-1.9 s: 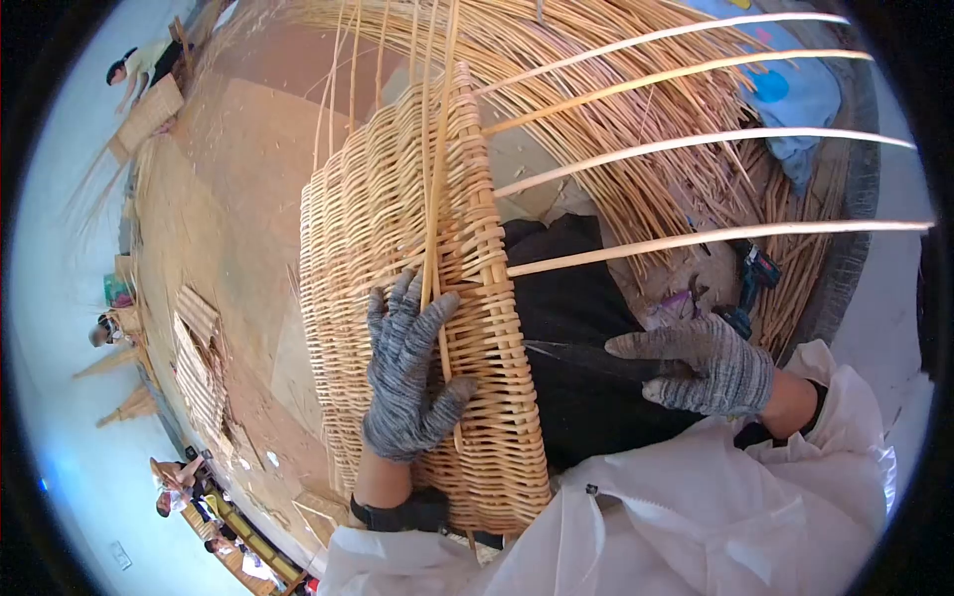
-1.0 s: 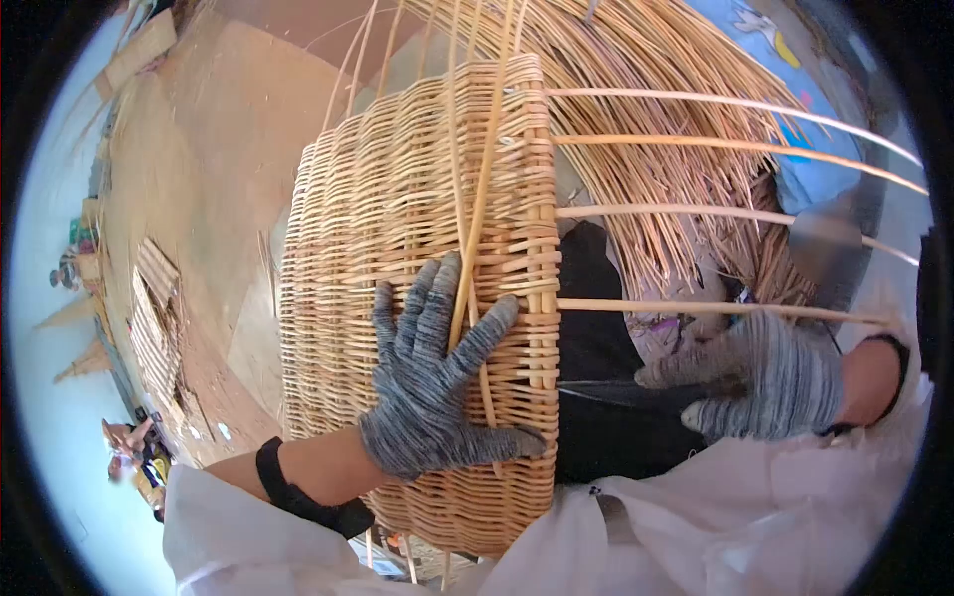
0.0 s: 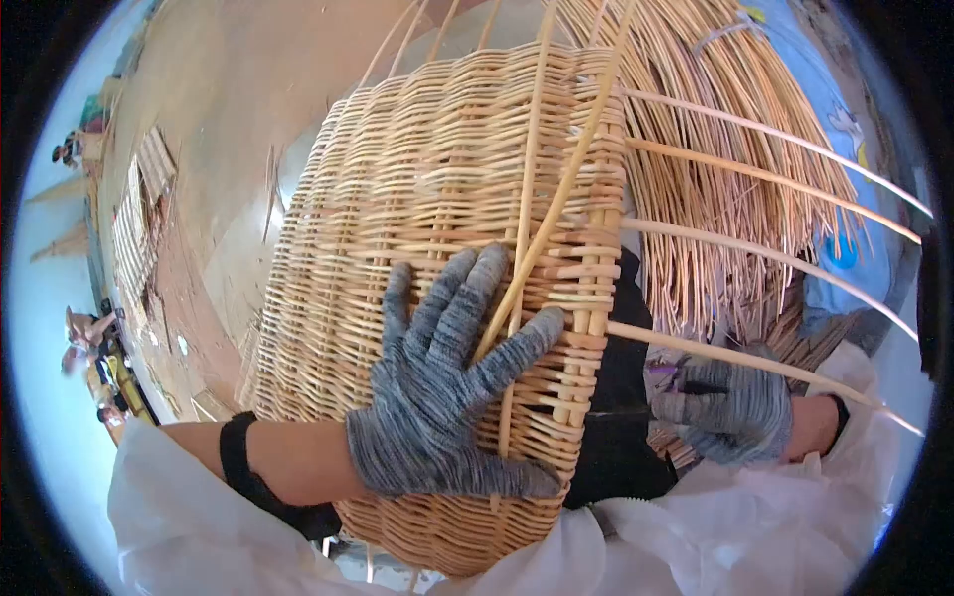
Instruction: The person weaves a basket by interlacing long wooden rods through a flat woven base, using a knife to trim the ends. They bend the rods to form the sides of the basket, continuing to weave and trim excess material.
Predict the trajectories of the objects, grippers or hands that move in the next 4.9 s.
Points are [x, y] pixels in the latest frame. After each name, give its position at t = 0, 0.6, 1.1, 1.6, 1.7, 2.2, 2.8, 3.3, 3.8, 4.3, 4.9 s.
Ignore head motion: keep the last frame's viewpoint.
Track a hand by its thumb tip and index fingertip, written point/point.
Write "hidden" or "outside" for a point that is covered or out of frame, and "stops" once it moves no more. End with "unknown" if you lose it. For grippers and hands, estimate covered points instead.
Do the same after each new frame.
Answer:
woven wicker basket base: [444, 291] [436, 341] [398, 440] [430, 417] [436, 411] [457, 381] [442, 360] [440, 382] [431, 323] [465, 343] [474, 314]
wooden-handled knife: [656, 408] [646, 422] [684, 336] [689, 401] [689, 401] [689, 401] [689, 401] [689, 401] [722, 422] [668, 468] [683, 452]
long willow rod: [528, 194] [522, 166] [567, 32] [860, 380] [807, 400] [747, 411] [755, 400] [794, 416] [743, 320] stops
long willow rod: [578, 156] [602, 114] [711, 133] [168, 8] outside [624, 107] [606, 103] [617, 107] [545, 85] [566, 127] [574, 145]
left hand: [541, 487]/[554, 319] [545, 458]/[539, 316] [481, 446]/[463, 320] [358, 403]/[336, 325] [422, 383]/[416, 313] [559, 451]/[578, 309] [570, 421]/[582, 289] [577, 425]/[593, 313] [548, 373]/[554, 291] [531, 468]/[532, 333] [543, 477]/[565, 325]
right hand: [666, 421]/[650, 405] [664, 489]/[621, 464] [674, 441]/[691, 352] unknown

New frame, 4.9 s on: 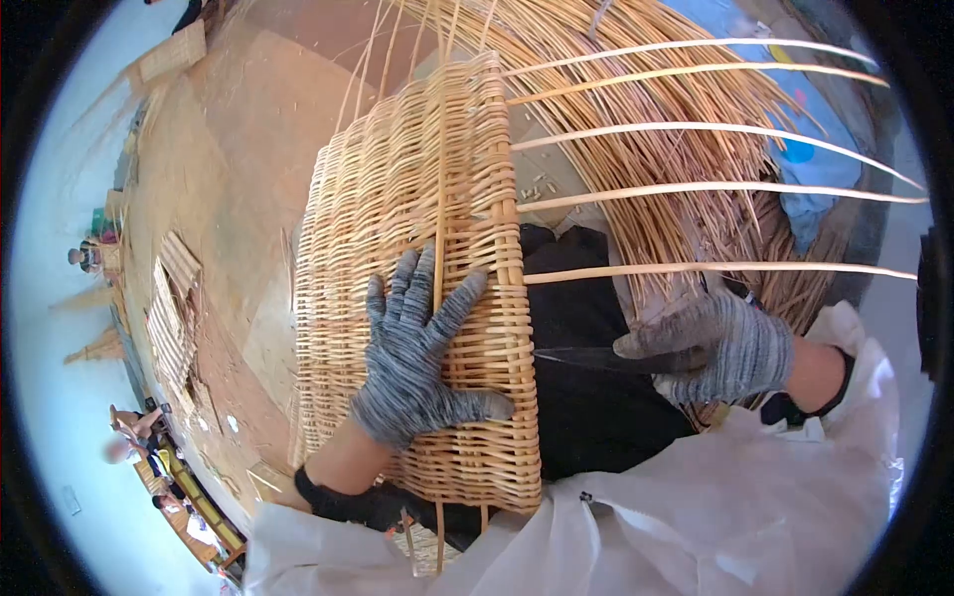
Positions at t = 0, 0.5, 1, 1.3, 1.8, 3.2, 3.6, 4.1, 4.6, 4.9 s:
woven wicker basket base: [411, 283] [402, 248] [396, 243] [398, 241] [399, 242] [367, 368] [392, 328] [408, 325] [396, 340] [399, 322]
wooden-handled knife: [626, 361] [582, 297] [576, 302] [558, 292] [553, 301] [614, 350] [614, 350] [603, 309] [623, 341] [623, 341]
long willow rod: [441, 156] [436, 152] [429, 152] [431, 149] [429, 145] [800, 386] [739, 388] [673, 170] [771, 339] [751, 374]
left hand: [510, 415]/[481, 278] [499, 375]/[475, 257] [496, 352]/[468, 244] [494, 350]/[470, 247] [495, 352]/[470, 248] [504, 412]/[526, 384] [511, 387]/[509, 348] [465, 316]/[471, 298] [490, 364]/[502, 338] [498, 388]/[465, 281]
right hand: [665, 388]/[622, 351] [641, 313]/[589, 297] [622, 312]/[584, 301] [607, 299]/[573, 293] [607, 311]/[557, 294] [707, 435]/[681, 381] [742, 393]/[742, 373] [650, 319]/[641, 294] [773, 380]/[725, 327] [769, 387]/[754, 366]

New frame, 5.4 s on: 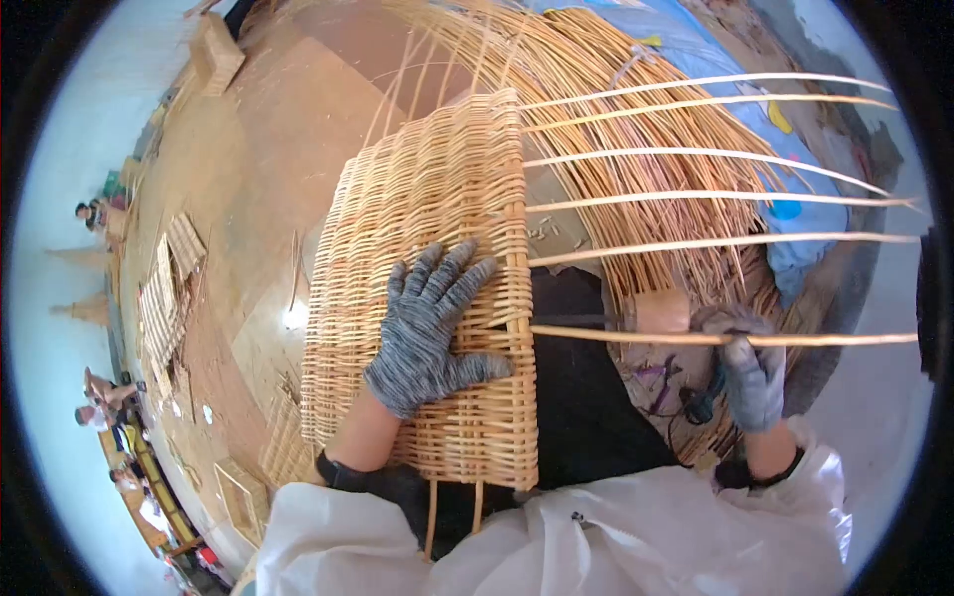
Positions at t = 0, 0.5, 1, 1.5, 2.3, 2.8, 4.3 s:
woven wicker basket base: [422, 288] [432, 269] [416, 282] [403, 302] [414, 284] [441, 246] [420, 246]
wooden-handled knife: [614, 317] [614, 317] [614, 317] [606, 321] [662, 308] [600, 377] [577, 337]
long willow rod: [726, 340] [725, 410] [738, 354] [686, 264] stops
left hand: [510, 372]/[489, 267] [497, 387]/[489, 274] [497, 373]/[489, 261] [515, 370]/[491, 260] [491, 395]/[478, 270] [494, 409]/[479, 276] [472, 383]/[480, 276]
right hand: [736, 349]/[722, 330] [843, 359]/[814, 394] [845, 301]/[802, 349] [622, 365]/[630, 322] [664, 353]/[665, 339] [626, 414]/[607, 364] [599, 353]/[577, 334]

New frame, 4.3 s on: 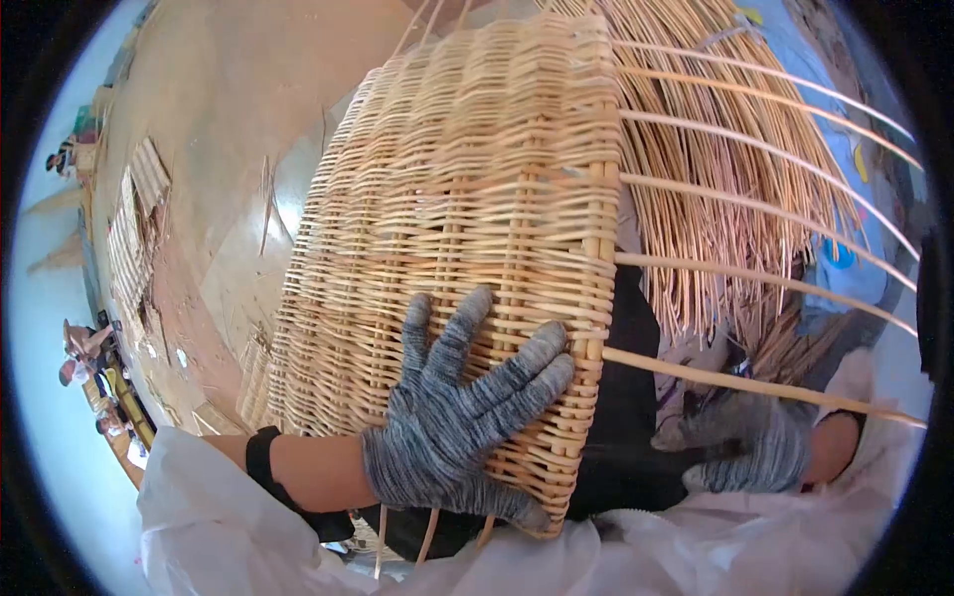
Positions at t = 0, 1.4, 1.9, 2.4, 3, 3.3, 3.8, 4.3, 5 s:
woven wicker basket base: [455, 268] [407, 327] [432, 421] [507, 215] [463, 278] [399, 412] outside outside [465, 419]
wooden-handled knife: [663, 454] [640, 478] [657, 434] [677, 449] stops
small bunch of willow rods: hidden hidden hidden hidden hidden [894, 410] hidden hidden [318, 270]
left hand: [537, 519]/[565, 365] [539, 529]/[565, 378] [544, 520]/[579, 406] [548, 494]/[561, 393] [547, 532]/[566, 409] [538, 526]/[563, 429] outside/[278, 560] outside [451, 423]/[428, 330]
right hand: [686, 491]/[664, 452] [674, 512]/[611, 490] [680, 467]/[674, 436] [642, 276]/[640, 277] [683, 289]/[688, 282] [861, 442]/[849, 442] unknown

